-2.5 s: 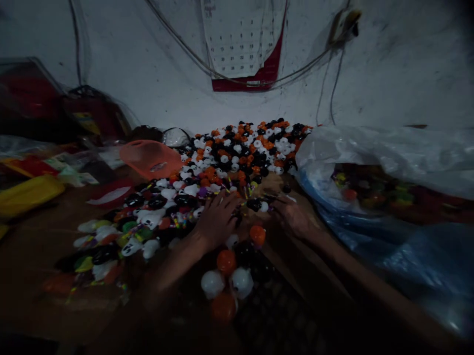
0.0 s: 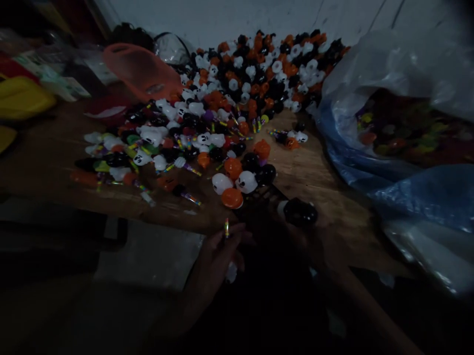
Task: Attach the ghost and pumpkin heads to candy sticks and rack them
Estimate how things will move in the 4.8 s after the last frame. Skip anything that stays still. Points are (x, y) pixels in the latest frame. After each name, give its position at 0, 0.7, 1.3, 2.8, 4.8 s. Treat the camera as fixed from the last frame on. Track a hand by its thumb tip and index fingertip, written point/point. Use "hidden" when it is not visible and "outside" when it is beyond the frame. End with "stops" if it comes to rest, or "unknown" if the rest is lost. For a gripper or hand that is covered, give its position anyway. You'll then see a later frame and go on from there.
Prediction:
black-headed candy stick with white collar: (298, 212) (272, 208) (272, 205) (266, 219) (251, 208)
white ghost candy stick with orange collar: (230, 258) (224, 257) (223, 255) (223, 251) hidden
left hand: (242, 232)/(243, 225) (230, 233)/(237, 232) (223, 227)/(229, 229) (220, 228)/(228, 227) (192, 220)/(199, 214)
right hand: (281, 219)/(277, 214) (266, 219)/(260, 216) (261, 219)/(260, 217) (263, 224)/(258, 229) unknown

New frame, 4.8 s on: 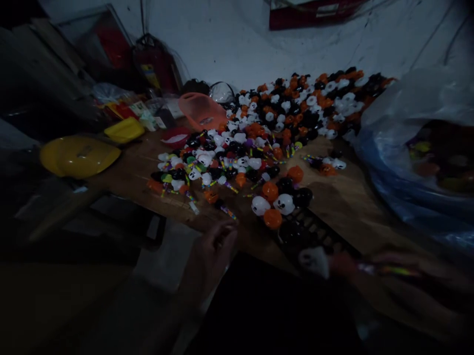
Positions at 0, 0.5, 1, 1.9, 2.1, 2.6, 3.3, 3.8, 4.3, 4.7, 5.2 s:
orange pumpkin candy stick with black collar: (217, 202) (215, 192) (235, 187) (301, 173) (296, 167) (313, 186) (339, 214) (401, 199) (336, 216) (311, 207) (302, 211)
left hand: (234, 231)/(238, 228) (223, 199)/(217, 201) unknown

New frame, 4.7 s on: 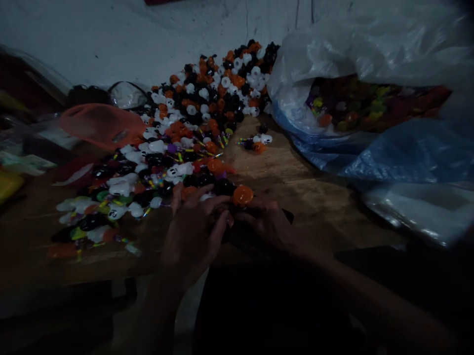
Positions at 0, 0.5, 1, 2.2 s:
orange pumpkin candy stick with black collar: (243, 197) (238, 204) (233, 213) (216, 211)
right hand: (241, 216)/(234, 211) (235, 220)/(236, 220) (236, 224)/(237, 228) (233, 224)/(233, 231)

